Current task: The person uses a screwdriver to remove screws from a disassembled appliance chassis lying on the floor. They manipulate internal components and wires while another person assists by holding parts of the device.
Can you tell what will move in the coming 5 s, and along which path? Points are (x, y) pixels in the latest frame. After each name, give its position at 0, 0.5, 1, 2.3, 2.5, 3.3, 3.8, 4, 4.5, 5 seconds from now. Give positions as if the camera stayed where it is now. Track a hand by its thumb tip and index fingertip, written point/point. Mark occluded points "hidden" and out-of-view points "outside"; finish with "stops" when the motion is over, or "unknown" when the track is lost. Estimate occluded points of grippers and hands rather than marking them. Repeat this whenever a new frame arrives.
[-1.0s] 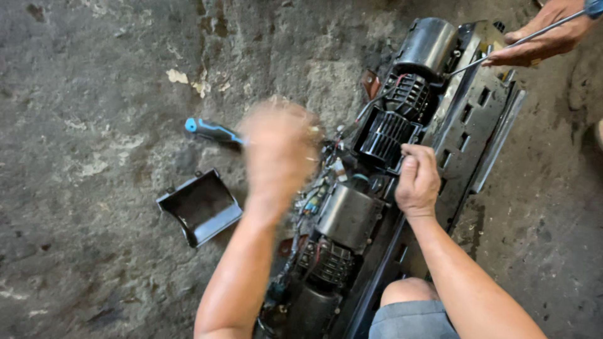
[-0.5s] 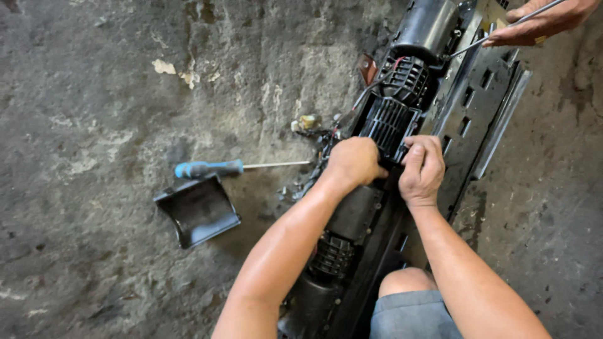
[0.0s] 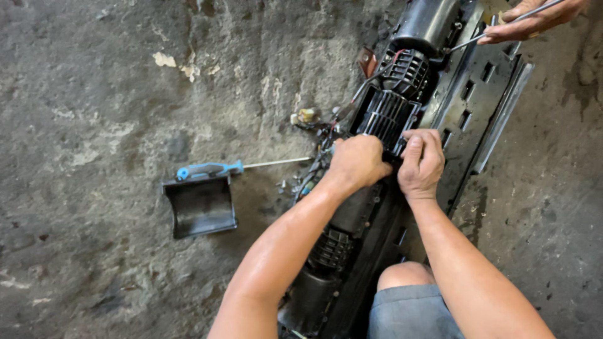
blue-handled screwdriver: (236, 168) (236, 168) (236, 168) (261, 195) (262, 181) (501, 300) (537, 254) (545, 244) (560, 225) (565, 248)
curved black plastic blower cover: (201, 206) (201, 206) (201, 206) (201, 206) (201, 206) (201, 206) (188, 215) (188, 210) (334, 62) (372, 109)
left hand: (386, 170)/(372, 164) (375, 172)/(381, 154) (280, 121)/(270, 117) (270, 204)/(255, 178) (277, 203)/(262, 191) outside/(551, 309) (198, 229)/(166, 229) (190, 253)/(166, 253) (339, 101)/(332, 78) (393, 120)/(387, 91)
right hand: (418, 134)/(407, 135) (415, 134)/(405, 138) (386, 194)/(387, 169) (394, 212)/(386, 198) (413, 266)/(406, 252) (541, 261)/(575, 249) (507, 212)/(509, 214) (519, 239)/(520, 242) (532, 222)/(533, 228) (544, 244)/(539, 256)

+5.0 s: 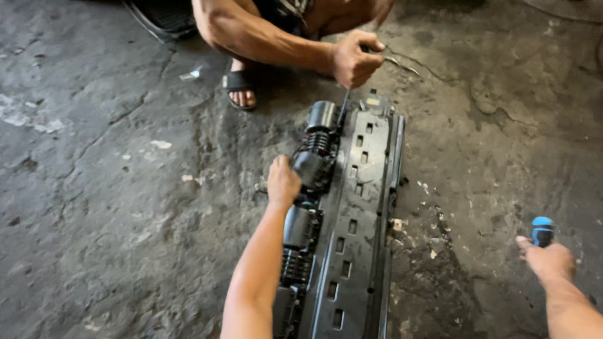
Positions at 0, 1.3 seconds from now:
blue-handled screwdriver: (542, 234) (327, 142)
left hand: (298, 164)/(290, 151) (292, 163)/(291, 163)
right hand: (514, 235)/(525, 251) (341, 167)/(348, 155)

